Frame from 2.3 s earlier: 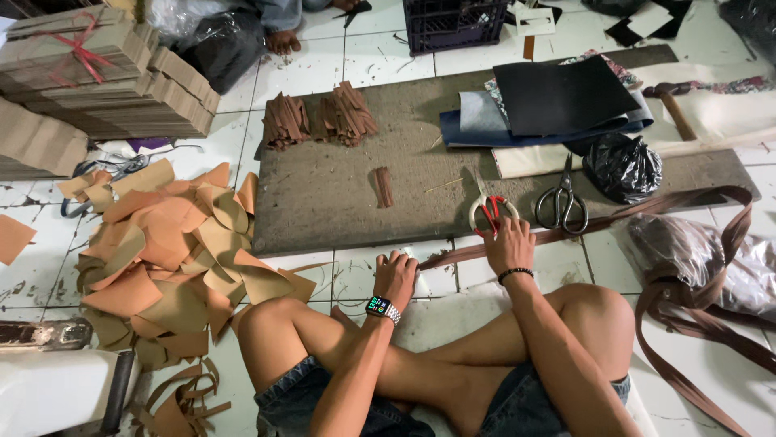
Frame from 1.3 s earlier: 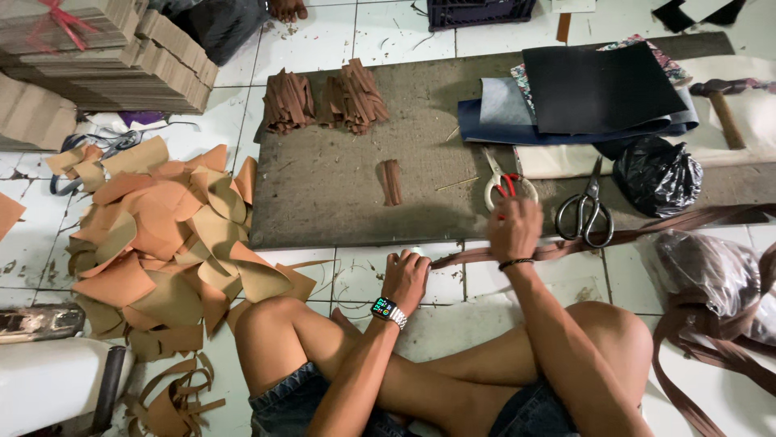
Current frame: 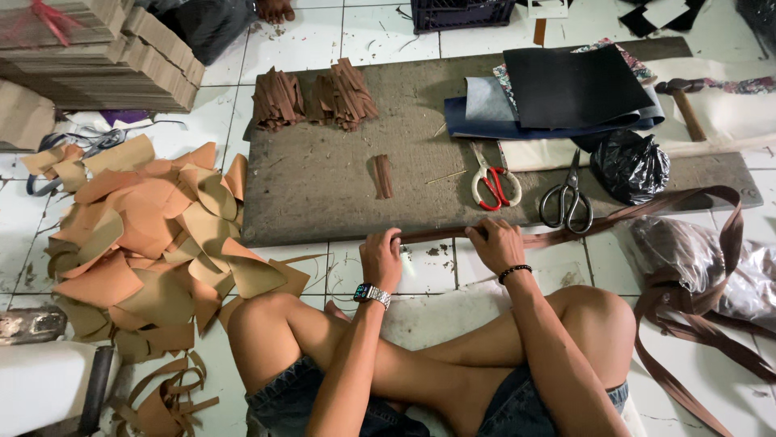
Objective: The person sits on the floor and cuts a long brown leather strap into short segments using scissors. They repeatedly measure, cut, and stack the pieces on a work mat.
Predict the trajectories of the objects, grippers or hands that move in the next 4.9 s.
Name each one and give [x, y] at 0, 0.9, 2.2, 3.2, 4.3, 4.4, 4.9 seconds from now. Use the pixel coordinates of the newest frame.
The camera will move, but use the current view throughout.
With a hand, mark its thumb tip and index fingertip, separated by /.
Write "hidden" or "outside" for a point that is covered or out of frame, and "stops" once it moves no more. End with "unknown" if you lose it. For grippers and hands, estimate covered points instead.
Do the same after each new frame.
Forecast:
red and white handled scissors: [491, 181] [491, 181] [491, 181] [491, 181] [487, 173] [486, 177] [491, 235]
long brown strap: [588, 228] [571, 227] [572, 228] [573, 226] [580, 221] [582, 221] [576, 218]
left hand: [397, 239]/[399, 234] [435, 252]/[425, 221] [429, 251]/[421, 220] [429, 251]/[423, 219] stops
right hand: [467, 231]/[477, 231] [468, 215]/[478, 216] [461, 215]/[476, 215] [445, 223]/[455, 216] [489, 193]/[497, 182] [490, 191]/[495, 174] [463, 243]/[472, 249]

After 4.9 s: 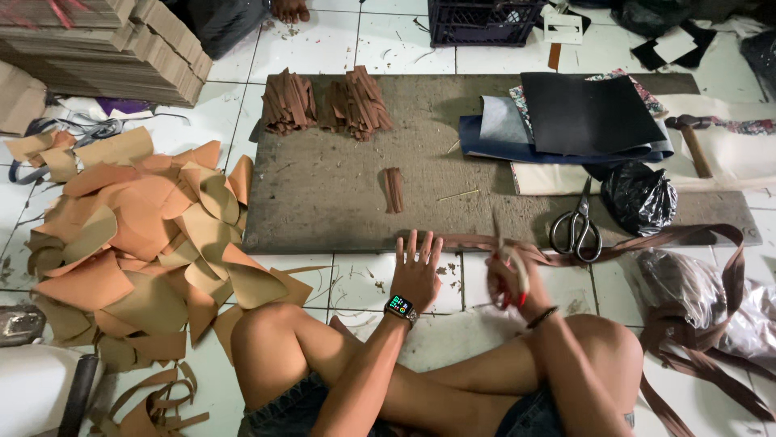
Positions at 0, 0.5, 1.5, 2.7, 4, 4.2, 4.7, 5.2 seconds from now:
red and white handled scissors: [507, 265] [463, 300] [458, 295] [461, 292] [456, 293] [459, 295] stops
left hand: [434, 275]/[442, 239] [433, 278]/[442, 240] [456, 279]/[442, 239] [443, 277]/[441, 239] [446, 276]/[443, 239] [434, 262]/[442, 233] [434, 248]/[429, 248] [433, 246]/[428, 251]
right hand: [477, 271]/[485, 276] [447, 285]/[453, 294] [443, 280]/[449, 289] [445, 278]/[451, 288] [449, 282]/[455, 291] [447, 281]/[454, 291] [439, 289]/[446, 295] [440, 288]/[447, 297]

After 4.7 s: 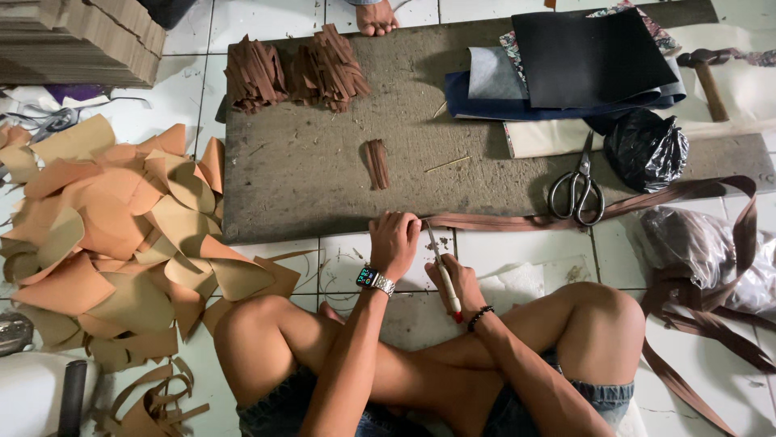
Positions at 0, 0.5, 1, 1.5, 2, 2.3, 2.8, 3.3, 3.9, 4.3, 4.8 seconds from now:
red and white handled scissors: [444, 276] [444, 276] [444, 274] [443, 272] [443, 272] [442, 271] [442, 271] [442, 271] [442, 268] [453, 248] [487, 183]
short brown strap piece: hidden hidden hidden hidden hidden hidden hidden hidden [423, 234] [420, 234] [429, 250]
right hand: [429, 266]/[437, 271] [429, 265]/[437, 273] [428, 259]/[436, 271] [425, 258]/[435, 268] [425, 258]/[434, 267] [425, 257]/[434, 268] [425, 257]/[435, 269] [426, 257]/[436, 269] [430, 256]/[435, 271] [443, 248]/[453, 240] [455, 218]/[457, 206]

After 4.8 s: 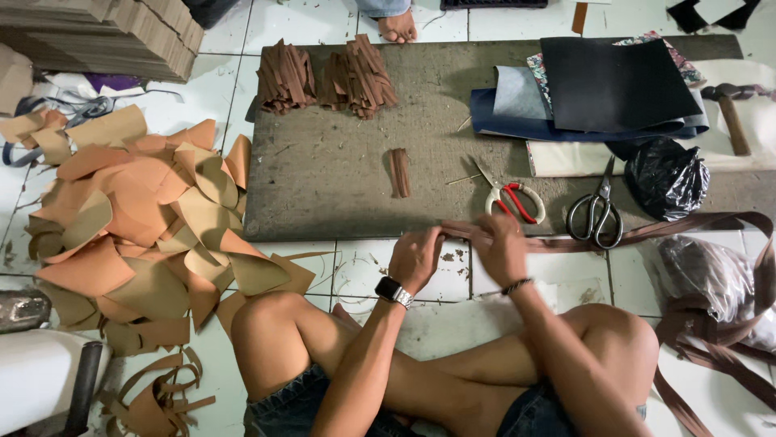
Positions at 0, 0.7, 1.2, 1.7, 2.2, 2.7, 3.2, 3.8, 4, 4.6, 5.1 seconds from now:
short brown strap piece: [446, 261] [457, 284] [445, 298] [443, 288] [442, 240] [404, 183] stops
left hand: [440, 238]/[440, 234] [452, 283]/[446, 290] [441, 285]/[436, 295] [446, 280]/[441, 273] [428, 268]/[427, 270] [430, 263]/[427, 266] [435, 264]/[438, 249] [444, 275]/[460, 241] [443, 270]/[455, 236] [434, 271]/[430, 234] [434, 271]/[431, 233]
right hand: [475, 232]/[478, 220] [453, 280]/[449, 276] [452, 288]/[449, 282] [442, 287]/[440, 286] [450, 250]/[450, 254] [438, 227]/[442, 226] [508, 232]/[518, 221] [518, 210]/[519, 203] [490, 241]/[494, 231] [475, 238]/[470, 237] [469, 236]/[463, 234]

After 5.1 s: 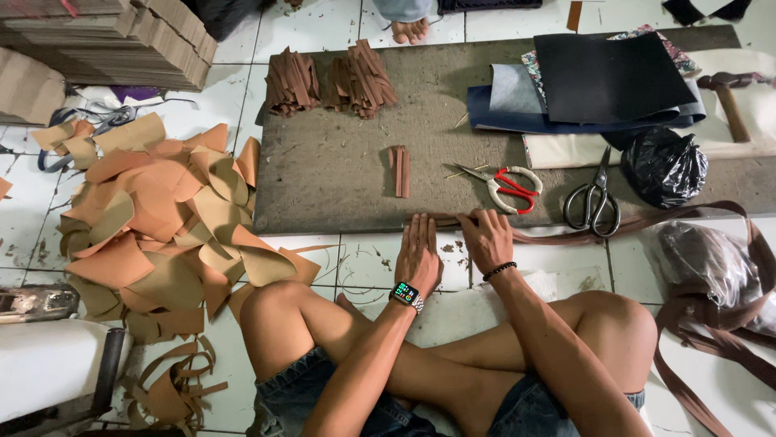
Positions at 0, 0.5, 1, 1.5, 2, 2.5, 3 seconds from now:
right hand: [467, 223]/[461, 220] [478, 221]/[471, 219] [487, 224]/[473, 219] [486, 218]/[482, 220] [495, 223]/[492, 211] [494, 220]/[494, 205] [491, 234]/[496, 211]

